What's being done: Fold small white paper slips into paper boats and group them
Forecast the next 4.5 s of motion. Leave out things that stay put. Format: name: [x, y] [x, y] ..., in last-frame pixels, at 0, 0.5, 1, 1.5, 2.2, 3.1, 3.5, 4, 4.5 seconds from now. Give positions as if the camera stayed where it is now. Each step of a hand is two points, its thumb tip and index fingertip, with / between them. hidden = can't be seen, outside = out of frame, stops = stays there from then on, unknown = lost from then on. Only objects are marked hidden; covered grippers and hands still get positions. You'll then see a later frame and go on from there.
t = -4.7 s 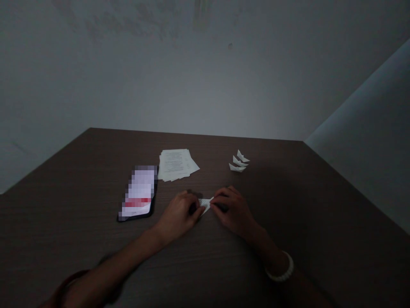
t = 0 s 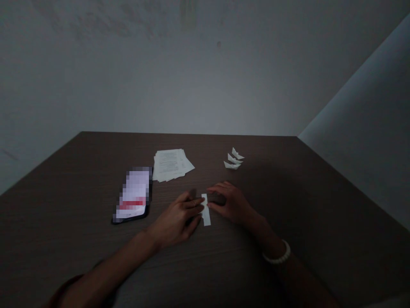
left hand: [200, 217]/[207, 212] [198, 215]/[206, 211] [199, 215]/[206, 211] [199, 216]/[206, 211] [199, 215]/[206, 212] [198, 216]/[206, 212] [197, 210]/[201, 207] [195, 206]/[198, 199] [194, 202]/[195, 206]
right hand: [209, 204]/[206, 192] [208, 208]/[205, 193] [210, 219]/[204, 195] [209, 222]/[205, 198] [210, 210]/[207, 207] [210, 210]/[205, 192] [205, 216]/[205, 201] [211, 210]/[206, 202] [211, 200]/[209, 201]

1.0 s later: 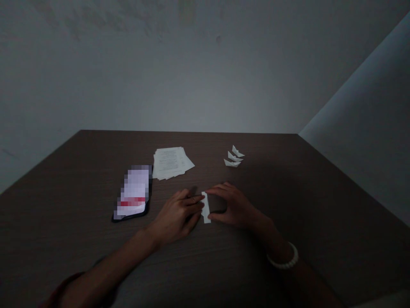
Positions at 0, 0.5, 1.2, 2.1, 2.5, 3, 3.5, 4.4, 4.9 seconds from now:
small folded white paper slip: [205, 208] [205, 207] [205, 208] [205, 207] [201, 202] [202, 201] [203, 203] [207, 199] [206, 200]
left hand: [199, 213]/[206, 208] [199, 213]/[206, 209] [199, 213]/[206, 209] [198, 213]/[206, 210] [197, 208]/[201, 205] [195, 204]/[198, 197] [194, 200]/[195, 204] [190, 206]/[199, 198] [193, 205]/[200, 204]
right hand: [211, 217]/[204, 193] [210, 219]/[205, 196] [210, 207]/[207, 205] [210, 207]/[205, 190] [205, 214]/[205, 199] [211, 208]/[206, 200] [211, 198]/[209, 199] [218, 192]/[214, 188] [217, 191]/[213, 185]

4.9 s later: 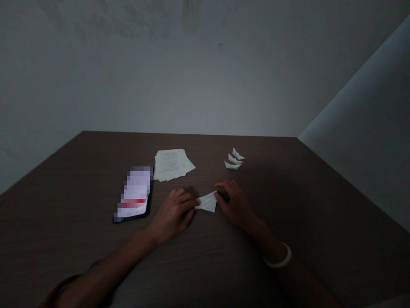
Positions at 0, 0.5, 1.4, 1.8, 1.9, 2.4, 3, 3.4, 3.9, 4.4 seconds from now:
right hand: [217, 194]/[214, 189] [208, 214]/[205, 216] [207, 216]/[203, 218] [209, 217]/[201, 215] [209, 217]/[201, 215] [209, 217]/[199, 215] [209, 215]/[202, 215] [211, 216]/[203, 217] [211, 217]/[198, 215] [212, 218]/[197, 214]

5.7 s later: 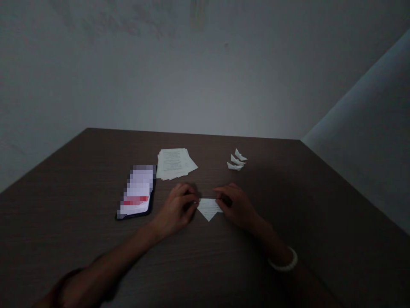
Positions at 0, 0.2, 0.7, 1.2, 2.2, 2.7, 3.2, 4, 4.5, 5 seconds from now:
small folded white paper slip: [209, 208] [208, 208] [207, 205] [206, 205] [203, 202] stops
left hand: [196, 204]/[200, 205] [199, 208]/[202, 208] [205, 221]/[208, 211] [204, 219]/[206, 210] [200, 210]/[202, 208] [203, 217]/[203, 215] [203, 222]/[207, 217] [204, 223]/[211, 214] stops
right hand: [218, 200]/[213, 192] [217, 201]/[212, 196] [216, 199]/[214, 194] [217, 205]/[214, 199] [214, 210]/[209, 208] [215, 208]/[212, 210] [214, 207]/[213, 208] [214, 207]/[212, 207] [217, 201]/[216, 200] [214, 202]/[214, 203]

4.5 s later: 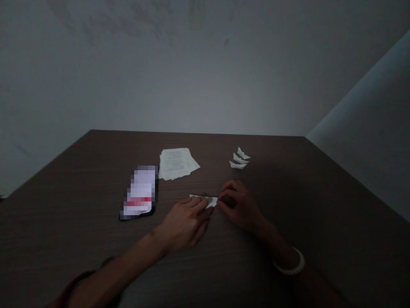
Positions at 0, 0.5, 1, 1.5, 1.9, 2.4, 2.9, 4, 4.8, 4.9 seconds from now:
left hand: [207, 223]/[214, 213] [207, 223]/[214, 213] [207, 223]/[214, 214] [207, 223]/[209, 217] [207, 222]/[209, 218] [203, 217]/[210, 214] [196, 203]/[205, 197] [198, 208]/[200, 211] [202, 210]/[202, 204] [203, 210]/[201, 204]
right hand: [220, 201]/[219, 201] [217, 203]/[217, 204] [218, 202]/[219, 201] [216, 205]/[215, 198] [220, 201]/[220, 195] [219, 203]/[216, 196] [219, 203]/[217, 200] [217, 211]/[211, 209] [211, 206]/[209, 205] [211, 206]/[212, 204]

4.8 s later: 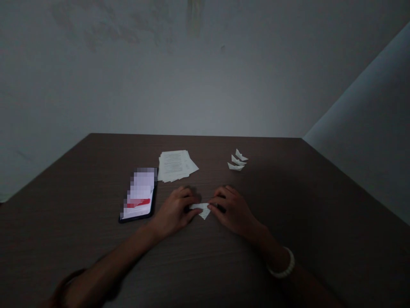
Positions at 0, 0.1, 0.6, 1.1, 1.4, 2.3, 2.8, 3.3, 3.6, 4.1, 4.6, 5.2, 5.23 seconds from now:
left hand: [201, 210]/[201, 205] [201, 211]/[200, 204] [201, 209]/[201, 206] [197, 205]/[202, 205] [197, 207]/[201, 207] [195, 206]/[202, 202] [195, 205]/[203, 200] [194, 202]/[200, 199] [194, 202]/[199, 198] [195, 202]/[200, 201] [195, 207]/[199, 208] stops
right hand: [209, 206]/[208, 205] [210, 206]/[211, 204] [209, 205]/[212, 206] [210, 203]/[209, 207] [216, 203]/[211, 207] [214, 212]/[206, 211] [213, 212]/[206, 210] [212, 215]/[201, 208] [211, 215]/[200, 209] [210, 215]/[201, 210] [207, 213]/[199, 208] stops

